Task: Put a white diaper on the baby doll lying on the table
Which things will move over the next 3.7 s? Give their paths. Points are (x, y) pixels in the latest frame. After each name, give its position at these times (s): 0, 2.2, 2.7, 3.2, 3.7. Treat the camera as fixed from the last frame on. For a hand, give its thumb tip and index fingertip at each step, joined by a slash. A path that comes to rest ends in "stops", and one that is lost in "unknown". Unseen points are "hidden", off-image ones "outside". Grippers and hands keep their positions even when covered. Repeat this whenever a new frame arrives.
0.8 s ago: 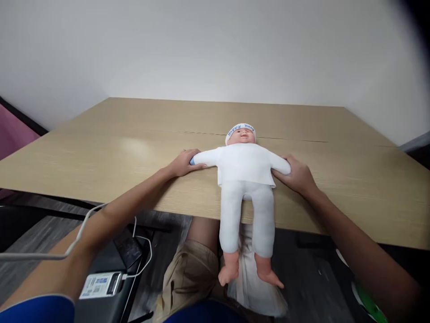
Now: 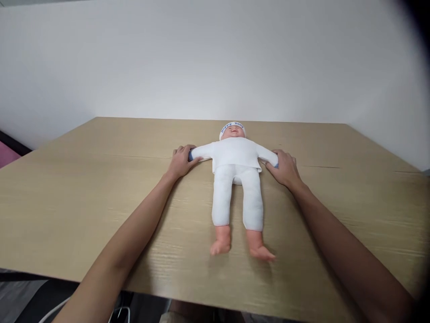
white diaper: hidden hidden outside (246, 322) (245, 316)

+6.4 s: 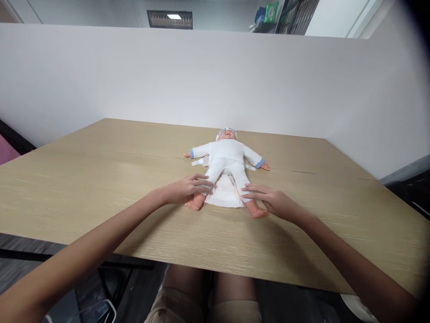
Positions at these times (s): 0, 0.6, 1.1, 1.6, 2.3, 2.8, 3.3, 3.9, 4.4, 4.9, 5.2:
baby doll in white outfit: (226, 159) (226, 171) stops
white diaper: (224, 187) (225, 184) (227, 162) (226, 177) (227, 183) (227, 182) (225, 177) (220, 181) stops
left hand: (195, 196)/(213, 195) (212, 196)/(213, 192) (219, 142)/(216, 146) (215, 160)/(213, 165) (246, 175)/(244, 168) (245, 178)/(242, 167) (222, 171)/(225, 156) (196, 175)/(190, 179) (216, 158)/(212, 170) (217, 167)/(210, 168) (224, 205)/(219, 206)
right hand: (261, 198)/(243, 198) (245, 193)/(236, 190) (239, 145)/(236, 152) (239, 162)/(239, 169) (253, 181)/(260, 184) (250, 163)/(255, 173) (238, 182)/(234, 169) (212, 170)/(218, 167) (214, 166)/(221, 170) (223, 163)/(225, 162) (227, 192)/(235, 194)

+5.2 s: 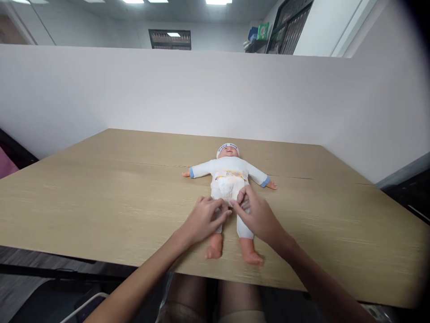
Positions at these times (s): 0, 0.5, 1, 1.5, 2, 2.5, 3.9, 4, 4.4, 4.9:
baby doll in white outfit: (229, 179) (229, 179) (229, 179) (229, 179) (229, 179) (229, 179) outside outside outside outside
white diaper: (229, 188) (231, 189) (231, 187) (231, 190) (231, 190) (231, 189) outside outside outside outside
left hand: (230, 211)/(225, 213) (228, 205)/(220, 205) (225, 202)/(223, 204) (227, 201)/(218, 193) (228, 198)/(226, 198) (222, 193)/(220, 191) unknown
right hand: (233, 199)/(240, 200) (236, 204)/(240, 211) (234, 210)/(234, 204) (235, 203)/(242, 198) (238, 200)/(240, 203) (243, 200)/(243, 199) outside/(256, 315) outside/(248, 319) outside outside

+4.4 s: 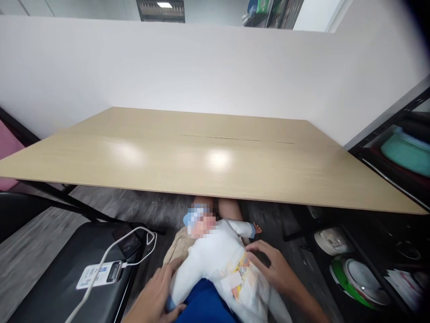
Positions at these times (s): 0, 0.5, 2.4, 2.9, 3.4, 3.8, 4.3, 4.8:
baby doll in white outfit: (228, 266) (231, 265) (225, 260) (222, 264) (223, 269) (223, 273) (221, 284) (252, 247)
white diaper: (247, 285) (248, 280) hidden (236, 227) (236, 218) (236, 210) stops
left hand: (180, 298)/(184, 260) (239, 275)/(246, 259) (269, 293)/(268, 263) (265, 312)/(265, 278) (266, 315)/(267, 285) outside/(270, 293) (192, 304)/(192, 296) (202, 212)/(201, 197)
right hand: (248, 250)/(244, 248) (253, 241)/(247, 240) unknown

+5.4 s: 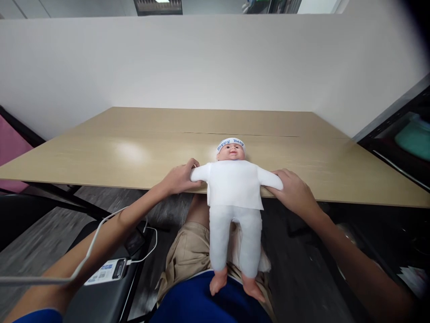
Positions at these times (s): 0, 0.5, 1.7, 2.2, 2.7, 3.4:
baby doll in white outfit: (234, 205) (232, 178) (225, 131) stops
left hand: (200, 182)/(198, 168) (201, 164)/(194, 159) (201, 129)/(197, 123) (194, 131)/(190, 127) (188, 126)/(187, 130) (188, 127)/(186, 133)
right hand: (267, 182)/(269, 178) (258, 166)/(261, 164) (248, 130)/(251, 125) (254, 135)/(260, 130) (261, 131)/(260, 133) (261, 130)/(260, 132)

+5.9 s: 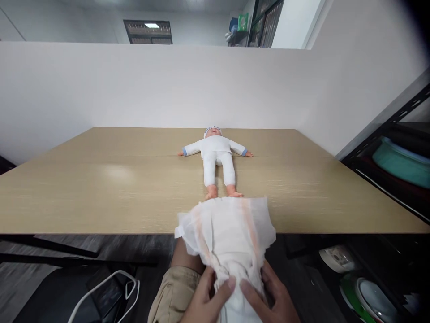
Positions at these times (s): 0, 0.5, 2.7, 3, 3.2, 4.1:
baby doll in white outfit: (216, 152) (216, 152) (210, 143) (210, 144) (211, 144) (213, 154)
white diaper: (230, 258) (225, 253) hidden hidden (215, 177) (215, 176)
left hand: (228, 280)/(228, 261) (220, 257)/(223, 252) (222, 135)/(221, 128) (222, 137)/(222, 129) (223, 140)/(224, 133) (184, 186)/(203, 177)
right hand: (244, 283)/(243, 260) (241, 250)/(252, 242) unknown

